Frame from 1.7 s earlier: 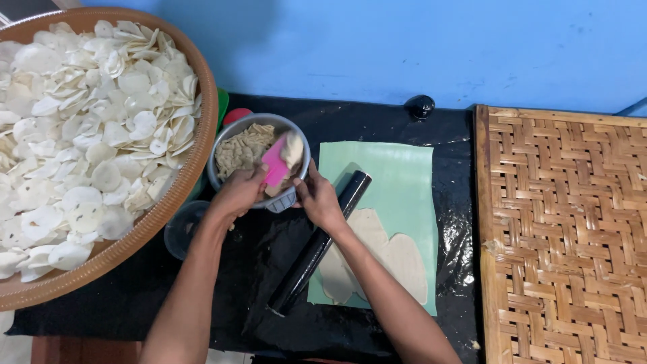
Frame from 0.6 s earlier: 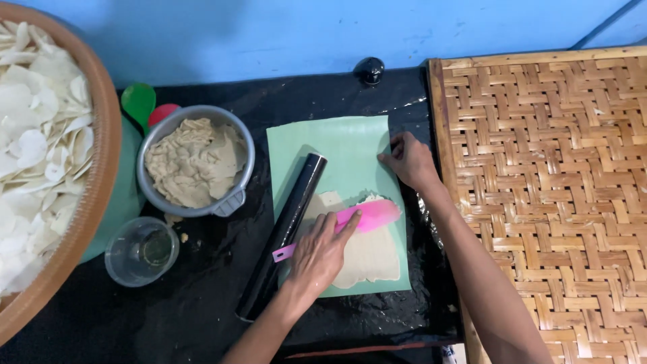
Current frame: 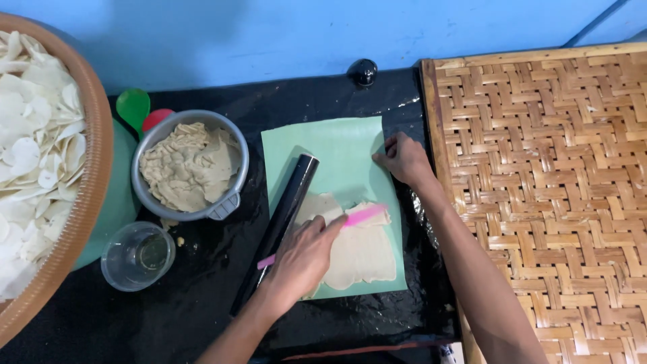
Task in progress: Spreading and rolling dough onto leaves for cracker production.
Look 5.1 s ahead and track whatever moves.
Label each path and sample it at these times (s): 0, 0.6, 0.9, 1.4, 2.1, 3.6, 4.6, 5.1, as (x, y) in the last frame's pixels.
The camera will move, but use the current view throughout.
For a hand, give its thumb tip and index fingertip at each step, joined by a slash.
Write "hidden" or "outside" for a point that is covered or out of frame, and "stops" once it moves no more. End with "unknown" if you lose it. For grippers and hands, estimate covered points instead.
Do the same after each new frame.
pink spatula: (332, 229) (331, 236) (346, 240) (342, 250) (173, 192) stops
black rolling pin: (275, 236) (275, 236) (275, 236) (275, 236) (266, 232) (338, 254) (334, 235) (334, 220)
left hand: (317, 243)/(344, 215) (323, 252)/(335, 221) (352, 251)/(361, 216) (331, 265)/(355, 234) (240, 237)/(223, 236) (312, 281)/(321, 246) (324, 256)/(319, 231) (329, 203)/(311, 173)
right hand: (374, 159)/(390, 147) (373, 159)/(389, 148) (372, 160)/(389, 149) (372, 161)/(389, 152) (368, 167)/(385, 161) (380, 254)/(395, 218) (373, 239)/(377, 216) (362, 189)/(368, 163)

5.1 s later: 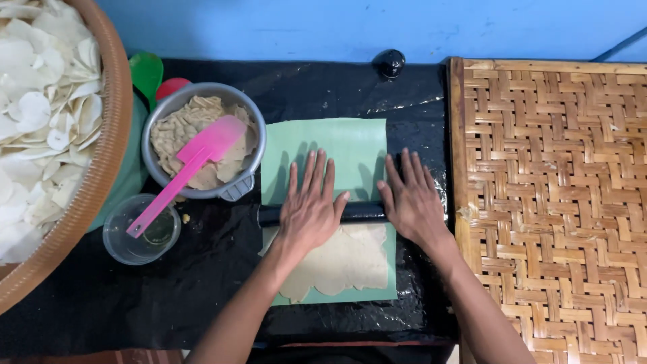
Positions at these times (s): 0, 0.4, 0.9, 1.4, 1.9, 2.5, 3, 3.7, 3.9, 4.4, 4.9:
black rolling pin: (344, 212) (344, 244) (342, 230) (346, 211) (344, 222) (347, 249) (346, 246) (341, 219) (343, 204) (352, 200) (342, 223)
green leaf sheet with flattened dough: (328, 209) (328, 209) (328, 209) (328, 209) (326, 225) stops
left hand: (347, 196)/(330, 163) (347, 255)/(330, 215) (347, 222)/(327, 187) (350, 175)/(328, 141) (340, 235)/(338, 201) (353, 256)/(341, 218) (351, 257)/(339, 219) (353, 193)/(333, 156) (358, 165)/(333, 128) (354, 217)/(354, 187) (346, 235)/(341, 212)
right hand: (382, 185)/(390, 158) (385, 247)/(403, 211) (380, 212)/(393, 181) (376, 164)/(394, 129) (381, 183)/(397, 153) (381, 248)/(393, 216) (376, 249)/(396, 215) (376, 193)/(388, 164) (379, 165)/(394, 138) (399, 136)/(411, 121) (383, 226)/(395, 207)

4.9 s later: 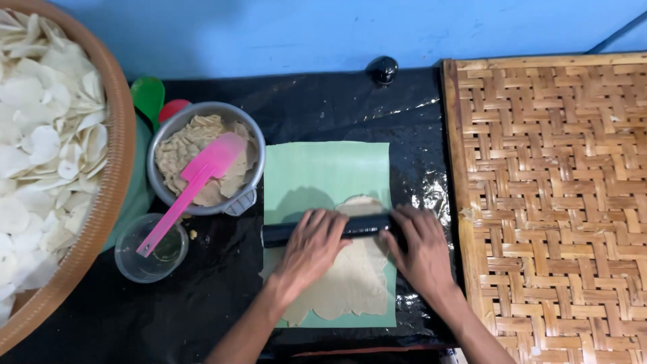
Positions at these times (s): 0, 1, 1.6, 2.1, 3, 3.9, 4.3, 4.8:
black rolling pin: (346, 229) (350, 174) (349, 182) (350, 210) (343, 249) (347, 287) (347, 285) (276, 222)
left hand: (349, 240)/(343, 217) (358, 145)/(343, 120) (355, 196)/(342, 168) (354, 229)/(338, 195) (348, 258)/(332, 221) (332, 300)/(336, 271) (332, 298)/(332, 282) (273, 229)/(257, 216)
right hand: (385, 230)/(396, 211) (391, 127)/(405, 113) (401, 145)/(406, 145) (391, 209)/(409, 178) (390, 258)/(408, 227) (393, 313)/(407, 279) (412, 316)/(423, 300) (419, 309)/(423, 295)

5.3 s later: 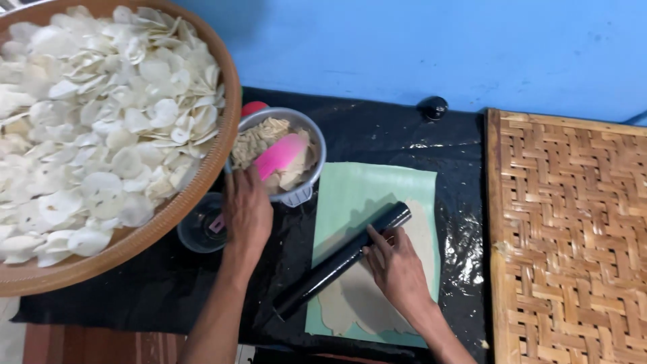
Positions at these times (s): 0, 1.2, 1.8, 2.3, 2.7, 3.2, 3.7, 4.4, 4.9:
pink spatula: (255, 177) (268, 177) (279, 182) (279, 184) (281, 188) (324, 235) (335, 242) (325, 238) (327, 256)
black rolling pin: (343, 260) (338, 259) (338, 259) (338, 259) (339, 261) (358, 286) (427, 305) (449, 292) (452, 290)
left hand: (255, 188)/(253, 173) (280, 169)/(276, 176) (295, 162)/(290, 165) (284, 174)/(280, 180) (280, 185)/(279, 193) (320, 240)/(326, 228) (322, 256)/(350, 234) (311, 247)/(343, 234) (324, 271)/(352, 249)
right hand: (367, 250)/(372, 224) (308, 178)/(324, 150) (309, 179)/(325, 150) (309, 181)/(324, 153) (317, 263)/(318, 234) (363, 296)/(347, 274) (439, 337)/(413, 308) (450, 302)/(442, 269) (448, 302)/(442, 268)

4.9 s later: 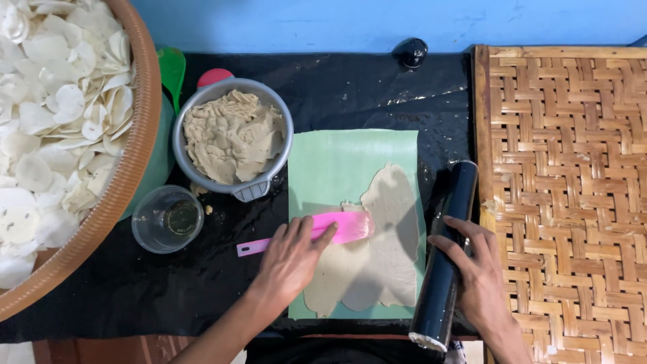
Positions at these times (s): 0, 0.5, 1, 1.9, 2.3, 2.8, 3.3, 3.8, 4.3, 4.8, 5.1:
pink spatula: (308, 234) (213, 151) (223, 152) stops
black rolling pin: (447, 255) (415, 252) (390, 240) (350, 204) (355, 204) (360, 251) (357, 227) (357, 224) (355, 234) (361, 209) (359, 190)
left hand: (306, 250)/(334, 223) (225, 163)/(223, 132) (349, 266)/(350, 231) (346, 189)/(321, 160) (353, 221)/(343, 189) (358, 264)/(350, 232) (361, 216)/(338, 180) (365, 207)/(345, 170) (361, 237)/(338, 194) (363, 187)/(341, 150) (363, 143)/(338, 108)
right hand: (441, 272)/(433, 238) (416, 269)/(405, 232) (382, 259)/(377, 226) (370, 161)/(375, 124) (382, 163)/(397, 131) (401, 246)/(407, 215) (394, 200)/(405, 164) (393, 192)/(409, 156) (391, 213)/(413, 180) (385, 181)/(404, 147) (389, 137)/(409, 107)

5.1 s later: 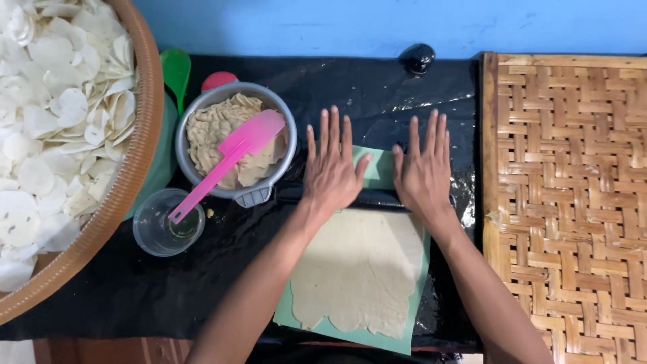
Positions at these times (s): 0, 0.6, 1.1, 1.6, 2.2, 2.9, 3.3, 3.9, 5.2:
black rolling pin: (364, 199) (365, 205) (367, 184) (377, 182) (358, 225) (360, 186) (359, 239) (359, 211) (358, 246)
left hand: (370, 154)/(346, 118) (351, 222)/(347, 190) (363, 176)/(345, 143) (364, 196)/(357, 162) (349, 241)/(348, 213) (353, 203)/(347, 174) (354, 256)/(350, 224) (358, 195)/(345, 156) (340, 266)/(337, 233)
right hand: (396, 148)/(417, 119) (395, 192)/(406, 166) (379, 219)/(404, 156) unknown

